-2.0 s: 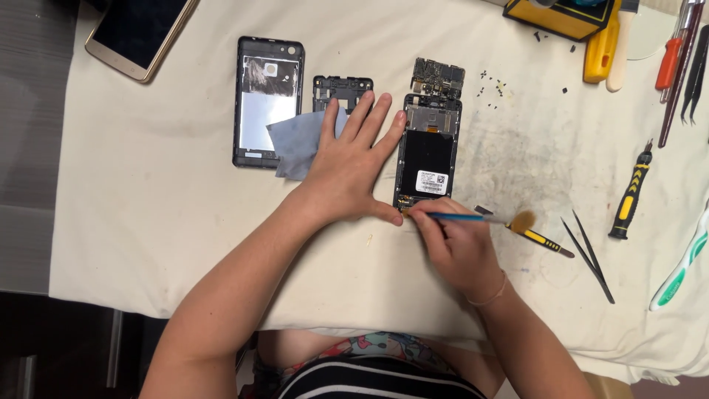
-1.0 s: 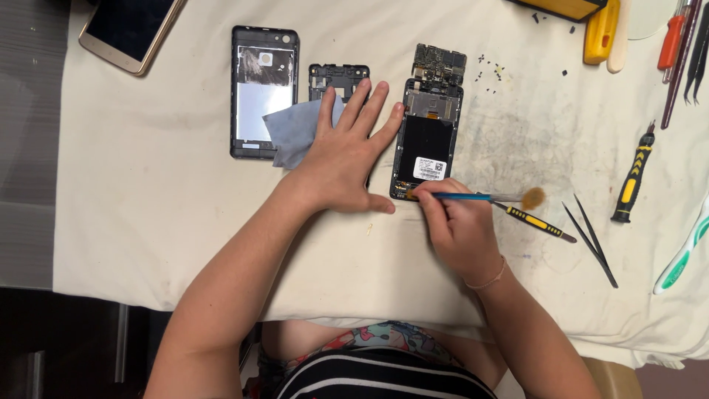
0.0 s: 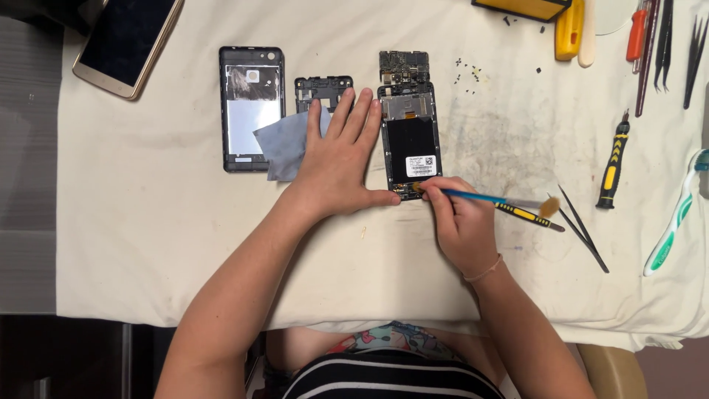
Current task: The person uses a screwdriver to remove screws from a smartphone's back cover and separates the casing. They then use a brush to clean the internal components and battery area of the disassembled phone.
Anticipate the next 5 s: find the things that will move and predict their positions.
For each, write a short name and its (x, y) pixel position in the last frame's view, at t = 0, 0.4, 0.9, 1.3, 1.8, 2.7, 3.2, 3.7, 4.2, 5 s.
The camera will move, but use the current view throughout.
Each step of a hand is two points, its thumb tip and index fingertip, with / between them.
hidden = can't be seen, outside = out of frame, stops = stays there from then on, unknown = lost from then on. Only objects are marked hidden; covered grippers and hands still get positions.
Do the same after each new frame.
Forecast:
blue double-ended brush: (485, 197) (482, 191) (509, 172) (519, 172) (500, 133) (511, 87) (478, 54) (454, 62) (444, 83) (441, 153)
right hand: (433, 184)/(421, 188) (427, 184)/(419, 189) (456, 179)/(443, 189) (464, 173)/(450, 184) (456, 155)/(448, 161) (455, 95)/(444, 101) (438, 74)/(431, 84) (408, 85)/(403, 97) (396, 108)/(390, 123) (391, 149)/(386, 151)

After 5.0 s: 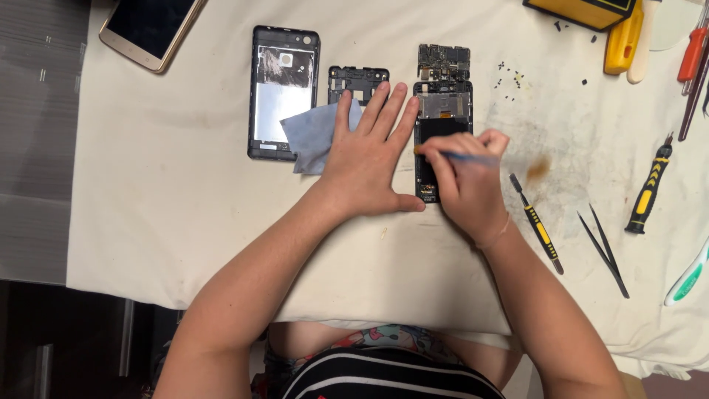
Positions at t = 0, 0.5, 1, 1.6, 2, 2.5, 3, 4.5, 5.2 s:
blue double-ended brush: (479, 160) (488, 181) (486, 50) (495, 68) (517, 61) (515, 71) (539, 87) (592, 171) (592, 171)
black open-pronged tweezers: (605, 253) (605, 253) (605, 253) (605, 253) (605, 253) (605, 253) (605, 253) (450, 229) (415, 134)
left hand: (424, 208)/(416, 99) (423, 211)/(411, 100) (423, 209)/(415, 102) (423, 209)/(418, 103) (425, 208)/(417, 104) (425, 208)/(413, 101) (417, 208)/(451, 130) (479, 253)/(486, 233) (420, 144)/(423, 131)
right hand: (426, 150)/(419, 151) (429, 191)/(424, 197) (427, 73)/(423, 83) (437, 77)/(434, 85) (458, 80)/(453, 92) (456, 89)/(450, 103) (491, 137)/(510, 163) (467, 258)/(464, 241) outside

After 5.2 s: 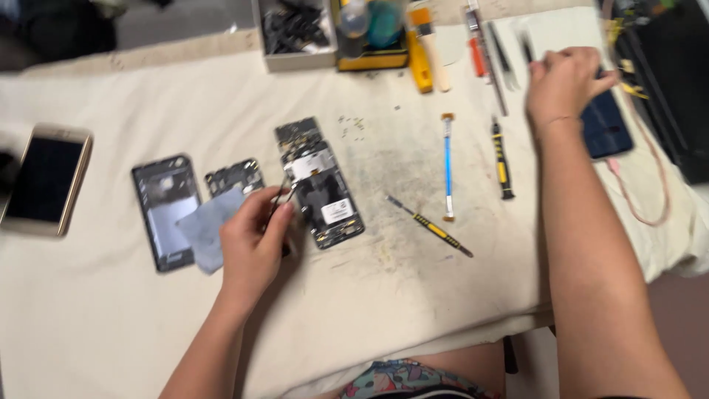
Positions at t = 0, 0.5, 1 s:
black open-pronged tweezers: (277, 201) (274, 184) (280, 184)
black straight pointed tweezers: (531, 59) (493, 48) (355, 140)
left hand: (286, 206)/(286, 195) (282, 188)/(279, 182) (283, 184)/(285, 181)
right hand: (534, 67)/(541, 66) (489, 70)/(502, 55) (354, 149)/(348, 127)

